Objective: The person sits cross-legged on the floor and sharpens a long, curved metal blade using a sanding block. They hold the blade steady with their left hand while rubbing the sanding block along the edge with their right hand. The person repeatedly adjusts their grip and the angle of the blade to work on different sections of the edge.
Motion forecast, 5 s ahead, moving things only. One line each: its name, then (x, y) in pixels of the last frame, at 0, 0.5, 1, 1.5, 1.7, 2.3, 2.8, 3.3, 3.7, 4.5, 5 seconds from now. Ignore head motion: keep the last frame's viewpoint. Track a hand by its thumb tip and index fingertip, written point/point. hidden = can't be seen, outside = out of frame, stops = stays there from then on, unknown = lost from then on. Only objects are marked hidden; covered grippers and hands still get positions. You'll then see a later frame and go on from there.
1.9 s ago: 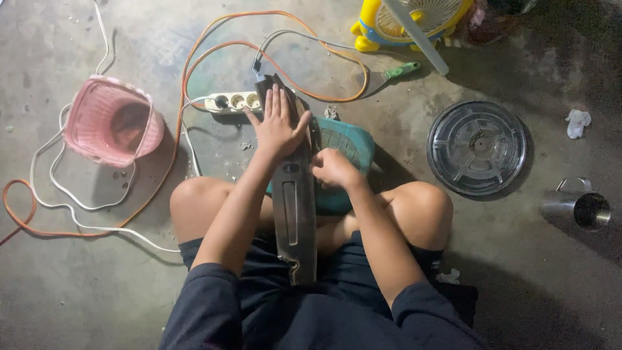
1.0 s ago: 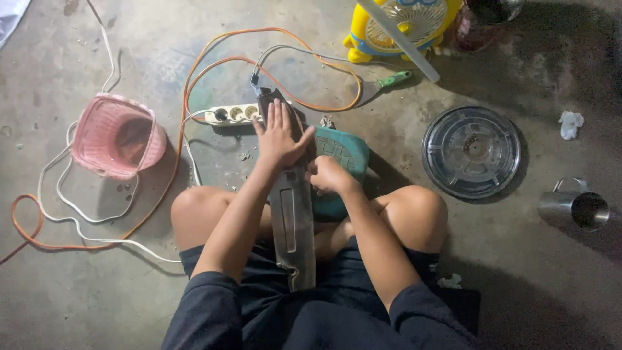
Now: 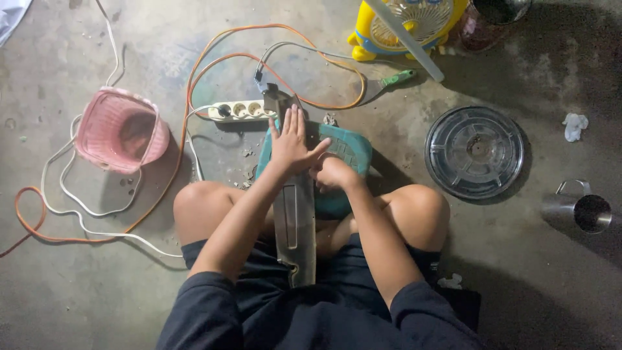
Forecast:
dark sanding block: (289, 115) (287, 111) (294, 137) (289, 114) (281, 100) (282, 105) (290, 116) (275, 99) (288, 107) (269, 98) (281, 108)
left hand: (330, 143)/(299, 111) (322, 134)/(297, 108) (322, 173)/(309, 137) (322, 143)/(302, 112) (319, 125)/(293, 99) (320, 127)/(293, 101) (327, 150)/(302, 114) (317, 119)/(286, 95) (329, 137)/(299, 103) (309, 120)/(280, 95) (316, 135)/(289, 104)

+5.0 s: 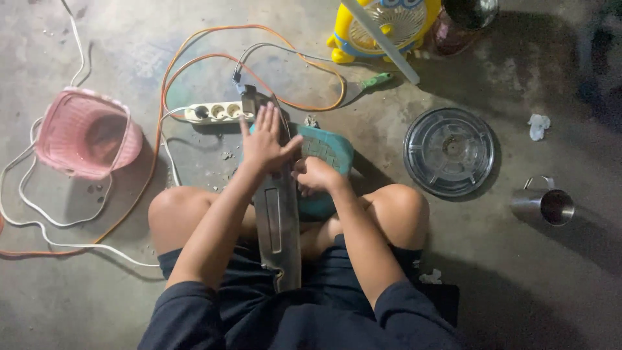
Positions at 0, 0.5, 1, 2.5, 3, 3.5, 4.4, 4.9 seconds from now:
long curved metal blade: (278, 192) (280, 188) (281, 191) (285, 146) (286, 195) (285, 186) stops
dark sanding block: (267, 113) (272, 113) (270, 114) (278, 161) (282, 135) (279, 114) (280, 116) (266, 101)
left hand: (302, 140)/(275, 109) (314, 139)/(283, 109) (303, 135)/(280, 110) (308, 196)/(293, 163) (309, 156)/(292, 134) (312, 137)/(288, 113) (317, 144)/(289, 114) (301, 121)/(276, 99)
right hand: (296, 177)/(295, 178) (297, 175)/(297, 177) (297, 175)/(298, 178) (301, 176)/(303, 173) (308, 178)/(306, 171) (302, 185)/(303, 179) stops

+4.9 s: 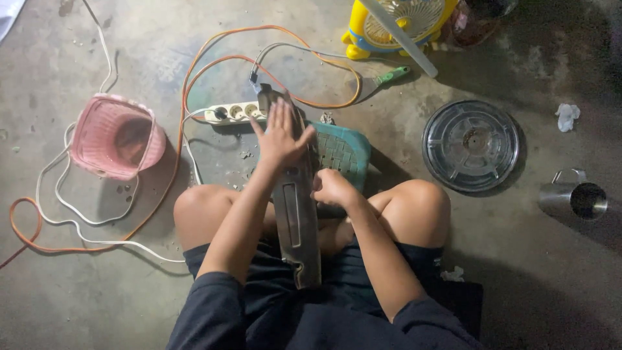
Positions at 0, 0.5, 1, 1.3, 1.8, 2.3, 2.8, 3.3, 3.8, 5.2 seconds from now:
dark sanding block: (277, 109) (274, 103) (290, 116) (286, 112) (282, 111) (281, 104) (281, 106) (287, 112) (270, 100) (278, 107)
left hand: (312, 127)/(286, 106) (317, 122)/(285, 99) (333, 137)/(299, 111) (324, 129)/(294, 106) (317, 129)/(289, 105) (320, 123)/(291, 100) (317, 123)/(290, 102) (329, 130)/(293, 105) (312, 112)/(277, 95) (316, 123)/(285, 100)

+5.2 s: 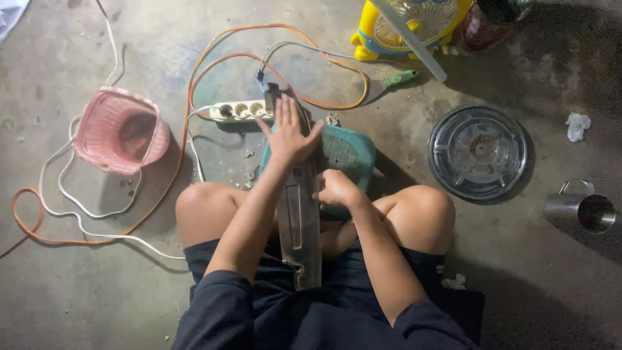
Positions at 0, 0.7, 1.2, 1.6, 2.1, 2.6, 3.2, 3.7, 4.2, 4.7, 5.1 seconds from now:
dark sanding block: (284, 106) (286, 105) (279, 103) (282, 103) (287, 106) (294, 113) (292, 111) (282, 106) (296, 131) (292, 120) (289, 117)
left hand: (322, 123)/(291, 99) (327, 122)/(293, 98) (318, 118)/(286, 97) (325, 124)/(291, 99) (324, 130)/(295, 102) (337, 141)/(303, 108) (330, 136)/(302, 106) (319, 132)/(293, 105) (331, 161)/(306, 129) (328, 141)/(299, 115) (326, 135)/(297, 114)

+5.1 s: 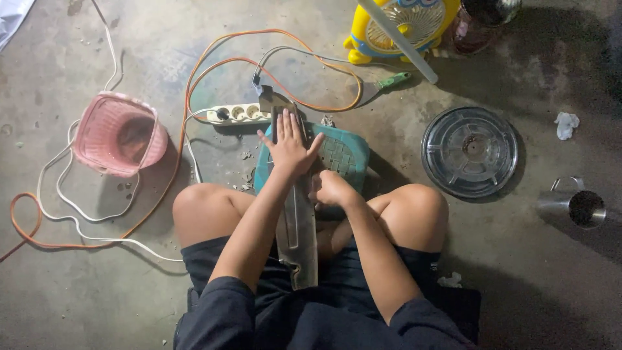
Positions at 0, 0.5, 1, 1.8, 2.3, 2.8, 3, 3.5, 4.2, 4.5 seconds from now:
dark sanding block: (285, 119) (285, 126) (286, 122) (290, 130) (291, 130) (290, 128) (290, 127) (286, 123) (276, 109) (284, 118)
left hand: (322, 135)/(293, 115) (324, 141)/(293, 120) (296, 144)/(298, 119) (300, 143)/(301, 122) (302, 138)/(299, 124) (308, 132)/(304, 118) (308, 131)/(303, 118) (304, 146)/(298, 121) (297, 132)/(290, 105) (297, 141)/(296, 112)

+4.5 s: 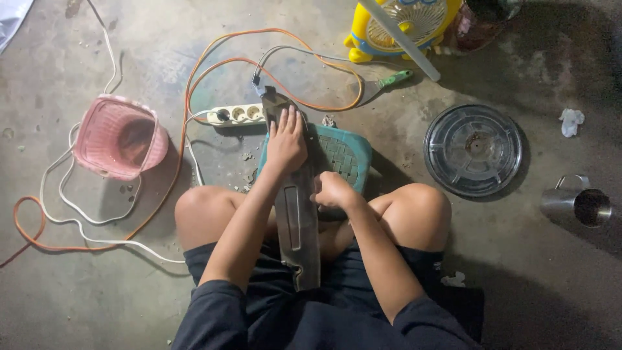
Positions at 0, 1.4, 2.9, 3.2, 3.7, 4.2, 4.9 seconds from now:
dark sanding block: (286, 119) (292, 120) (293, 121) (290, 112) (294, 122) (295, 130) (290, 119)
left hand: (299, 142)/(297, 113) (324, 139)/(305, 115) (331, 150)/(305, 119) (328, 137)/(304, 109) (328, 149)/(306, 120) (329, 158)/(307, 129) (329, 145)/(304, 116)

